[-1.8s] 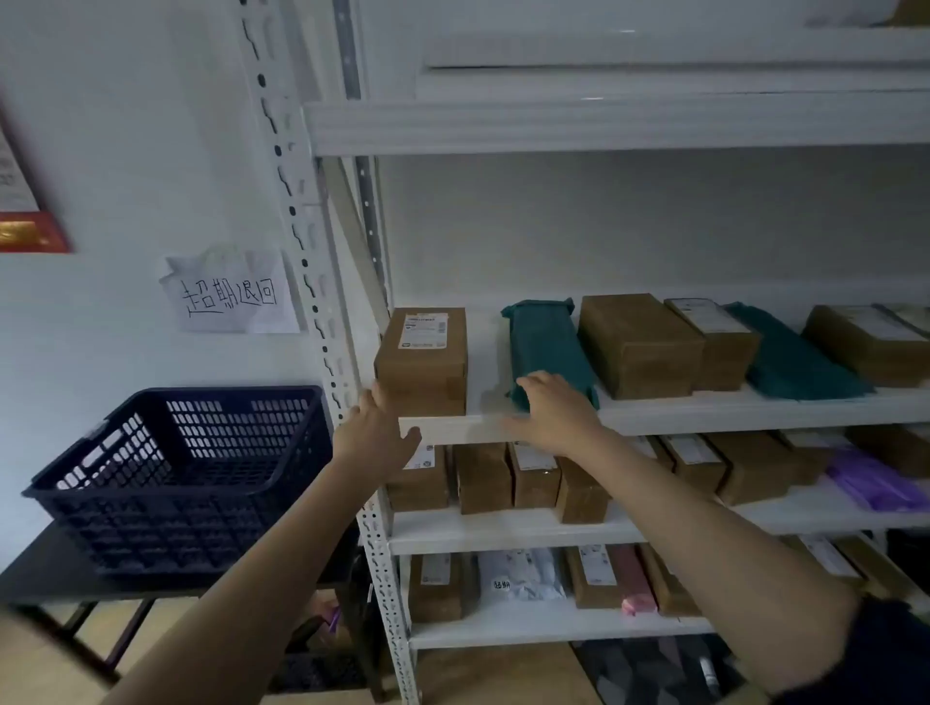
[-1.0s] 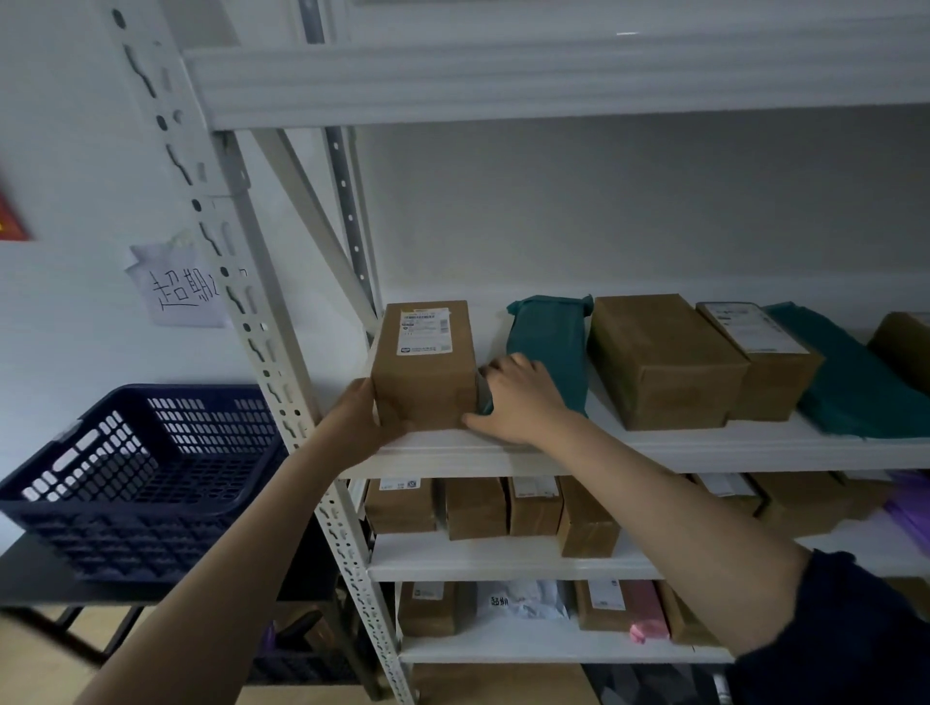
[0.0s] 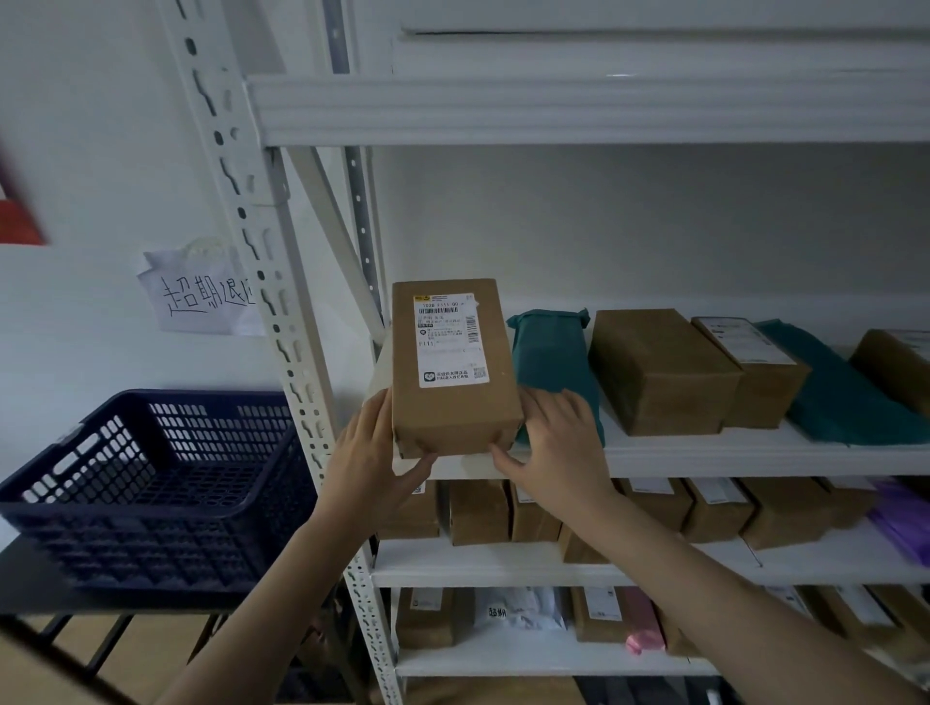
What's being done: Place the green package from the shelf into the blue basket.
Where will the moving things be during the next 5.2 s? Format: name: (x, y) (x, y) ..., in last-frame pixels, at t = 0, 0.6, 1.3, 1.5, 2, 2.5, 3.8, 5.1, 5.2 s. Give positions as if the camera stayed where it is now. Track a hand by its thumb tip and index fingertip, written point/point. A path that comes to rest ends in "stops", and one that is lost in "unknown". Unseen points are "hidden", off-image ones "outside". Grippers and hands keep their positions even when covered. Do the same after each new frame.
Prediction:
cardboard box with white label: (453, 365) (426, 371) stops
long narrow green package: (554, 363) (554, 363) (554, 363) (554, 363) (554, 363) (560, 378) (564, 370) (518, 378) (518, 379)
left hand: (436, 453)/(401, 384) (411, 439)/(390, 392) (403, 446)/(376, 393) (464, 436)/(455, 372) (554, 451)/(536, 393) (545, 441)/(521, 395) (580, 452)/(558, 414) (535, 451)/(503, 392) (535, 454)/(497, 390)
right hand: (491, 440)/(509, 399) (460, 425)/(478, 388) (510, 424)/(521, 385) (560, 427)/(572, 382) (623, 442)/(637, 402) (589, 447)/(603, 428) (612, 404)/(601, 376) (558, 461)/(558, 439) (557, 465)/(558, 449)

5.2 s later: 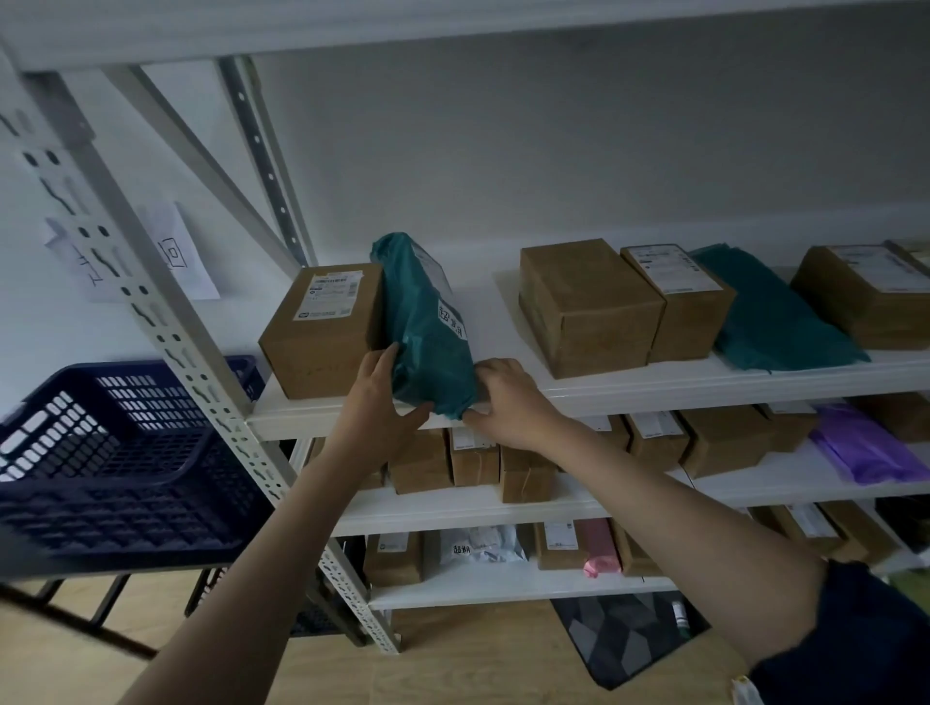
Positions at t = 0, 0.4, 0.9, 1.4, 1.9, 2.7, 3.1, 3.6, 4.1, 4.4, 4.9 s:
long narrow green package: (426, 327) (449, 338) (457, 340) (469, 339) (439, 370) (162, 602) outside outside outside outside (51, 413)
left hand: (434, 404)/(396, 341) (455, 416)/(429, 364) (470, 422)/(443, 357) (481, 447)/(441, 367) (457, 496)/(409, 410) outside outside outside outside outside outside/(0, 421)
right hand: (459, 413)/(465, 397) (474, 396)/(489, 385) (470, 421)/(482, 372) (486, 442)/(500, 381) (460, 489)/(476, 418) outside outside outside outside outside outside/(38, 433)

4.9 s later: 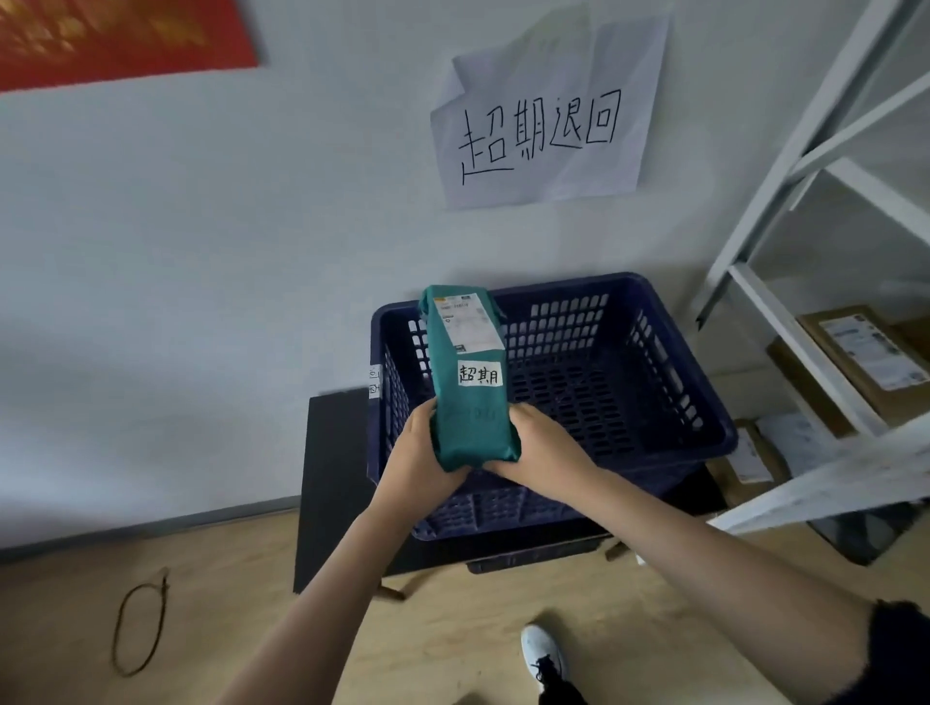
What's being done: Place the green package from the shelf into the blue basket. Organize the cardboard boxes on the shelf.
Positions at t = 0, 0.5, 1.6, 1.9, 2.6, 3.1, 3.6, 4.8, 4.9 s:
long narrow green package: (469, 378) (469, 386) (443, 439) (443, 409) stops
left hand: (479, 465)/(444, 399) (491, 468)/(454, 381) (453, 487)/(423, 453) (458, 445)/(434, 407) (536, 481)/(500, 412) (885, 575)/(815, 485) outside outside outside
right hand: (481, 467)/(488, 408) (481, 418)/(489, 381) (460, 475)/(461, 449) (482, 440)/(498, 422) (626, 477)/(634, 426) outside outside outside outside

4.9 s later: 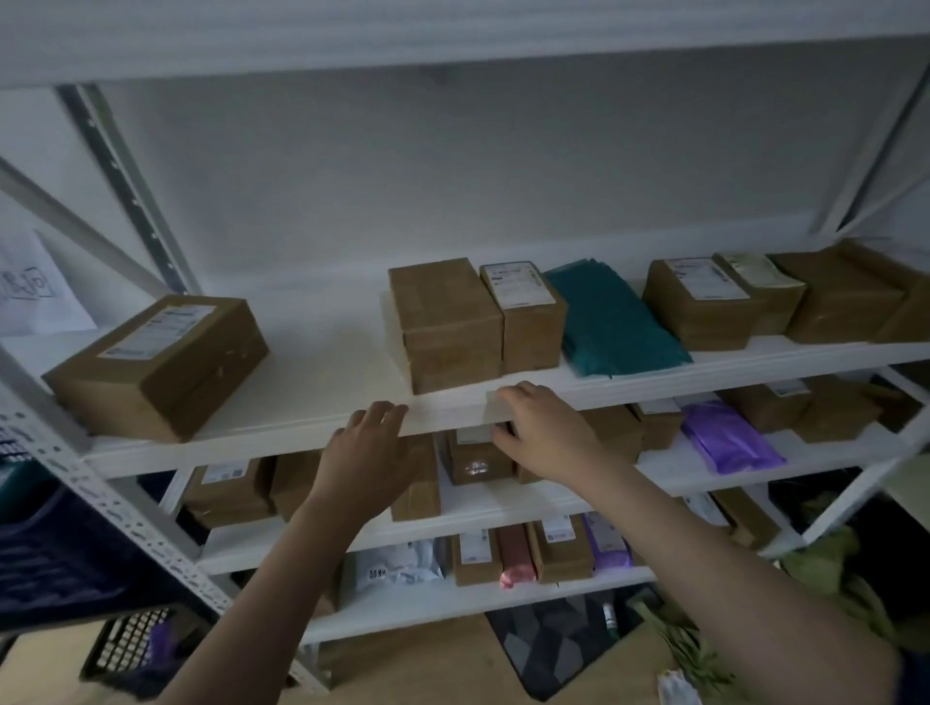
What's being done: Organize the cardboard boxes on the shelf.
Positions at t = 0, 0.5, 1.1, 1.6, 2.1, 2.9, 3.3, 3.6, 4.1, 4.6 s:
large cardboard box with yellowish label: (445, 324) (445, 324) (445, 324) (445, 322) (409, 316) (358, 320) (349, 339) (397, 316) (421, 303) (335, 334)
left hand: (421, 443)/(406, 403) (431, 417)/(412, 389) (422, 387)/(396, 349) (425, 363)/(404, 314) (399, 372)/(359, 345) (350, 370)/(312, 318) (348, 398)/(313, 329) (394, 384)/(355, 312) (413, 377)/(366, 304) (334, 394)/(293, 333)
right hand: (492, 423)/(497, 388) (497, 391)/(504, 360) (493, 384)/(503, 378) (485, 382)/(498, 377) (465, 350)/(465, 321) (407, 385)/(424, 380) (380, 366)/(390, 341) (428, 365)/(439, 326) (452, 359)/(465, 320) (365, 364)/(377, 331)

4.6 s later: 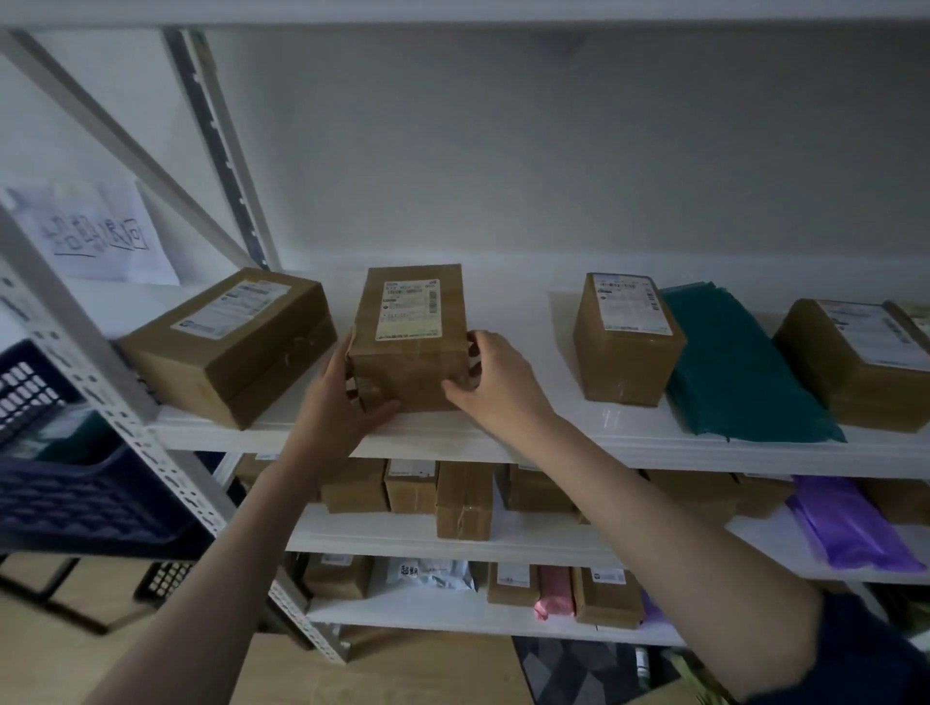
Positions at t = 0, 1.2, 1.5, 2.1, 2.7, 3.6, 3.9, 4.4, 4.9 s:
large cardboard box with yellowish label: (410, 336) (379, 332) stops
small narrow cardboard box: (628, 336) (628, 336) (632, 333) (626, 306) (614, 323) (535, 343) (499, 341) stops
left hand: (401, 406)/(366, 331) (586, 409)/(574, 372) (621, 393)/(592, 329) (606, 382)/(595, 309) (593, 406)/(581, 326) (523, 402)/(502, 348) (467, 404)/(464, 387) (591, 433)/(587, 424) (701, 419)/(705, 398)
right hand: (440, 379)/(457, 342) (682, 410)/(687, 390) (637, 391)/(651, 345) (639, 377)/(652, 324) (630, 399)/(644, 341) (551, 391)/(552, 354) (520, 392)/(526, 355) (727, 407)/(727, 377) (835, 446)/(831, 429)

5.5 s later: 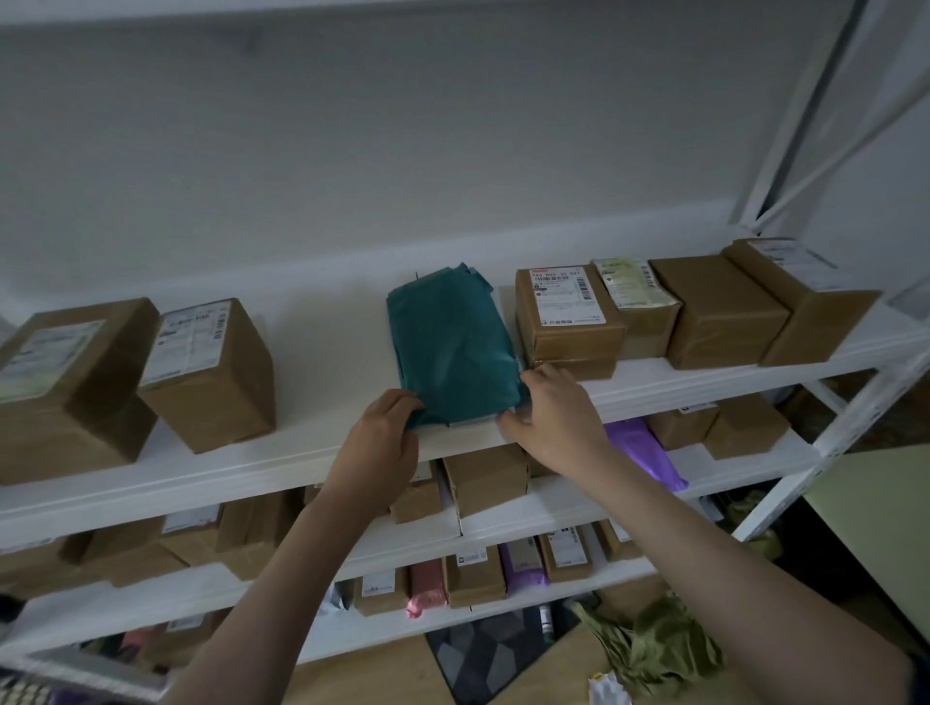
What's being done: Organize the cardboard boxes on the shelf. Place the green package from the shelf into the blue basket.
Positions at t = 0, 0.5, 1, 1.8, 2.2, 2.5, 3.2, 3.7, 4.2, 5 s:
flat wide green package: (453, 346) (428, 308) (393, 313) (358, 346) (369, 353) (363, 352) (386, 342) (404, 261) (336, 301) outside
left hand: (408, 426)/(426, 403) (454, 397)/(422, 310) (403, 376)/(378, 297) (356, 423)/(317, 366) (361, 413)/(321, 375) (360, 421)/(312, 367) (376, 416)/(338, 351) (394, 367)/(343, 293) (334, 409)/(271, 340) outside
right hand: (500, 408)/(512, 396) (464, 379)/(457, 328) (456, 407)/(456, 364) (396, 420)/(410, 396) (399, 414)/(422, 375) (380, 416)/(409, 366) (407, 403)/(422, 353) (442, 359)/(458, 285) (385, 393)/(396, 311) outside

